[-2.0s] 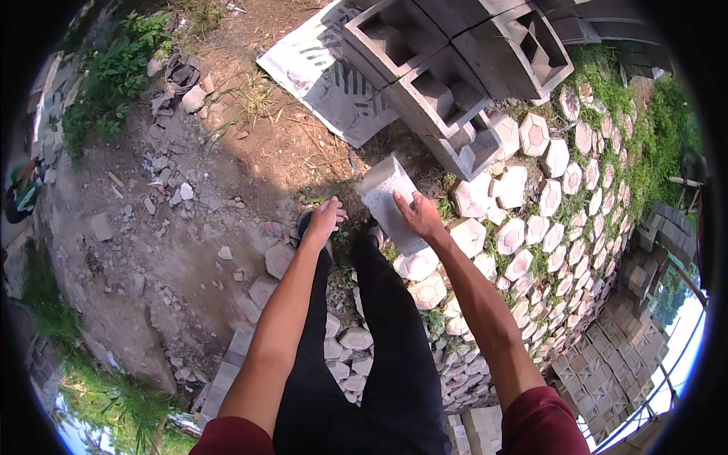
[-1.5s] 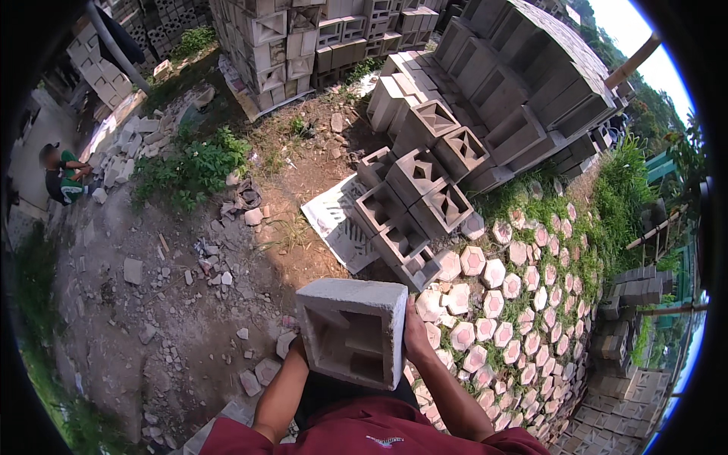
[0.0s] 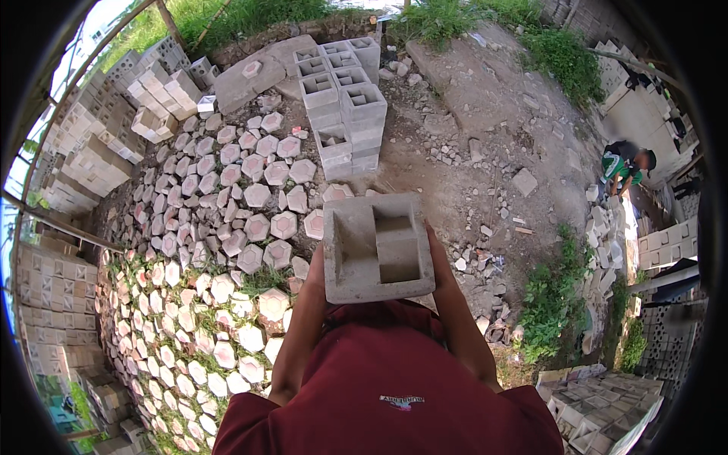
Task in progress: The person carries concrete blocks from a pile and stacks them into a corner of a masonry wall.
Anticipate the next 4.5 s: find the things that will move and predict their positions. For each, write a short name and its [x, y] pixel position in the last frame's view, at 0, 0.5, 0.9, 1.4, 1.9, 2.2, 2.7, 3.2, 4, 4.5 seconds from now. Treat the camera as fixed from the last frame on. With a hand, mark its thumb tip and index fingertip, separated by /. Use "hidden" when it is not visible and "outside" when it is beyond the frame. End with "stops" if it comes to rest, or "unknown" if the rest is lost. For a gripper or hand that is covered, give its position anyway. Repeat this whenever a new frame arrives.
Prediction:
gray concrete breeze block: [377, 248] [263, 215] [240, 178] [268, 99] [281, 65] [292, 63] [296, 70] [305, 93] [330, 123] [328, 123]
left hand: [334, 235]/[355, 237] [237, 225]/[254, 218] [227, 198]/[240, 192] [244, 124]/[258, 122] [267, 86]/[279, 87] [288, 75]/[298, 79] [303, 78]/[308, 89] [314, 98]/[316, 112] [311, 131]/[319, 133] [312, 133]/[320, 135]
right hand: [431, 222]/[407, 230] [318, 180]/[302, 201] [295, 147]/[284, 166] [315, 93]/[304, 110] [313, 70]/[318, 80] [317, 76]/[329, 84] [317, 89]/[327, 103] [314, 125]/[320, 133] [336, 149]/[337, 153] [340, 140]/[342, 152]

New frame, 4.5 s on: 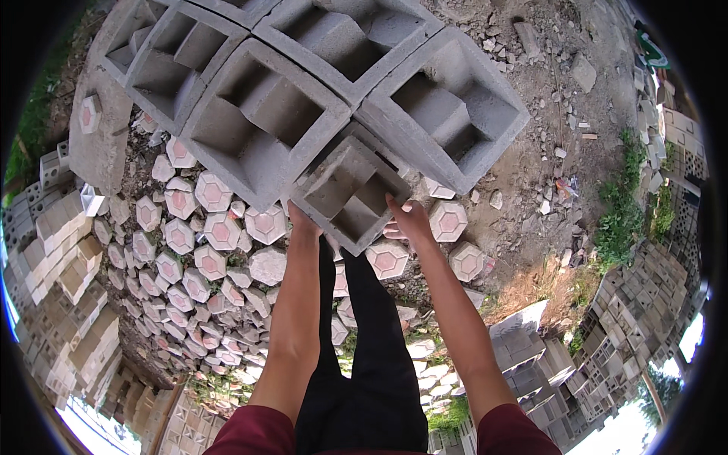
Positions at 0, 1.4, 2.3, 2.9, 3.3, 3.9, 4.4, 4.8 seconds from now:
gray concrete breeze block: [350, 195] [363, 173] stops
left hand: [297, 186]/[313, 174] [293, 179]/[312, 172] [428, 290]/[441, 282] [518, 364]/[507, 361] [561, 384]/[548, 383] [556, 399]/[546, 400] [571, 396]/[562, 397] [567, 386]/[559, 386]
right hand: [389, 197]/[397, 206] [409, 197]/[404, 193] [506, 386]/[489, 384] [506, 411]/[496, 407] [517, 433]/[511, 426] [512, 422]/[508, 417] [529, 423]/[527, 420] [531, 406]/[526, 405]

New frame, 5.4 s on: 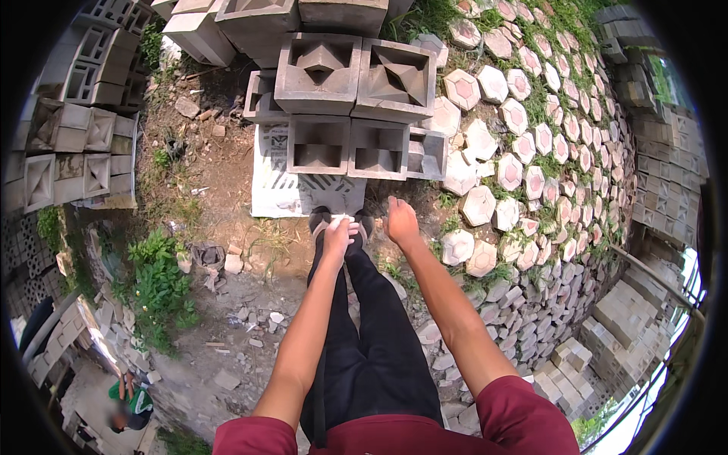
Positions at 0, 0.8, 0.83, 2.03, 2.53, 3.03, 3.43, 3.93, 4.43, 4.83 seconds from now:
gray concrete breeze block: [378, 149] [379, 149] [381, 149] [480, 374] [441, 430] outside outside outside outside outside
left hand: [345, 216]/[353, 218] [353, 197]/[357, 202] [352, 200]/[356, 205] [448, 290]/[466, 303] [484, 350]/[479, 354] [520, 434]/[500, 425] [485, 442]/[468, 436] [467, 454]/[451, 451] [531, 444]/[516, 447] [504, 443]/[493, 442]
right hand: [386, 215]/[391, 198] [389, 174]/[392, 173] [390, 175]/[393, 173] [509, 422]/[494, 388] [445, 454]/[441, 421] outside/[427, 453] outside outside outside outside

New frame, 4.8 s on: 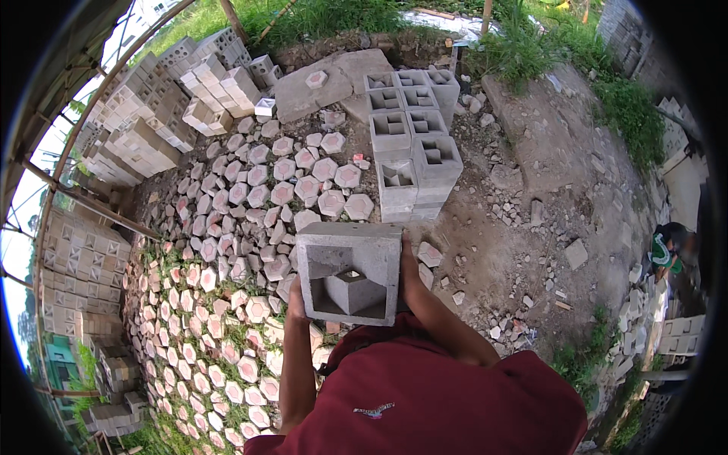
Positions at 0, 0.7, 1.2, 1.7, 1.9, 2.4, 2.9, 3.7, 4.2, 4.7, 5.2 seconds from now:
gray concrete breeze block: [349, 274] [348, 154] [376, 139] [376, 151] [369, 169] [374, 199] [393, 184] stops
left hand: [301, 269]/[319, 262] [307, 145]/[322, 147] [357, 112]/[368, 122] [372, 122]/[375, 134] [370, 138]/[370, 151] [353, 172]/[366, 184] [377, 162]/[386, 163] [367, 158]/[375, 168] [400, 126]/[403, 138] [414, 141]/[412, 150] [432, 200]/[425, 209]
right hand: [406, 231]/[380, 236] [390, 125]/[378, 135] [390, 135]/[401, 144] [370, 156]/[379, 160] [363, 174]/[370, 178] [371, 200]/[377, 205] [392, 190]/[395, 192] [397, 185]/[396, 191] [408, 175]/[407, 176] [398, 186]/[398, 187] [395, 245]/[396, 244]

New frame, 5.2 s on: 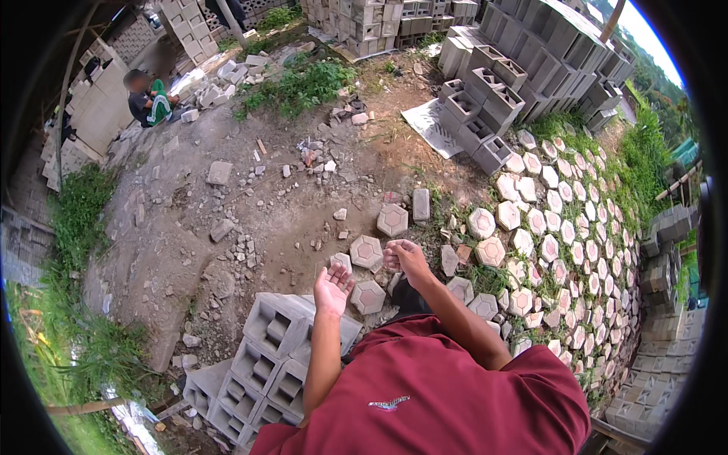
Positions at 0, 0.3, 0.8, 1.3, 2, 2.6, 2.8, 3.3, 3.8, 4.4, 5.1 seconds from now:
gray concrete breeze block: [461, 108] [461, 108] [461, 108] [461, 108] [461, 108] [461, 108] [464, 109] [462, 110] [457, 90] [504, 54] [509, 84]
left hand: [324, 268]/[337, 266] [360, 207]/[372, 208] [418, 148]/[427, 155] [417, 74]/[424, 79] [429, 67]/[434, 74] [447, 92]/[438, 94] [453, 107]/[444, 103] [452, 105]/[448, 103] [448, 82]/[439, 90] [497, 60]/[504, 64] [532, 74]/[533, 84]
right hand: [393, 243]/[390, 246] [430, 200]/[427, 206] [463, 167]/[459, 171] [455, 98]/[453, 103] [458, 75]/[457, 82] [459, 105]/[466, 104] [459, 118]/[464, 117] [460, 117]/[461, 119] [460, 85]/[463, 91] [518, 42]/[515, 49] [504, 93]/[506, 96]

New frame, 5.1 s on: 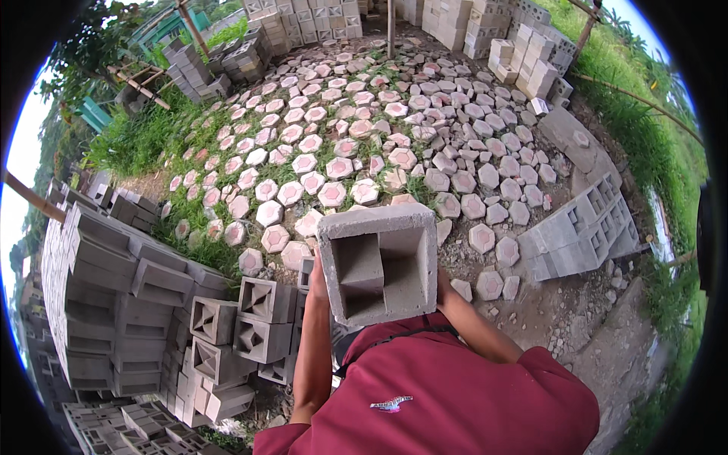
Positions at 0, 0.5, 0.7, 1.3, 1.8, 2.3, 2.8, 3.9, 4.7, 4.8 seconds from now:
gray concrete breeze block: [377, 265] [415, 237] [432, 223] [489, 207] [585, 187] [595, 148] [598, 165] [586, 210] [569, 214] [569, 215]
left hand: [318, 249]/[337, 238] [377, 208]/[394, 212] [398, 191]/[415, 199] [462, 172]/[472, 184] unknown
right hand: [427, 249]/[403, 255] [466, 242]/[442, 246] [481, 236]/[456, 237] [533, 235]/[514, 227] [609, 204]/[590, 209] [608, 188]/[601, 175] [610, 195]/[607, 176] [591, 214]/[586, 221] [572, 216]/[566, 226] [571, 217]/[566, 227]

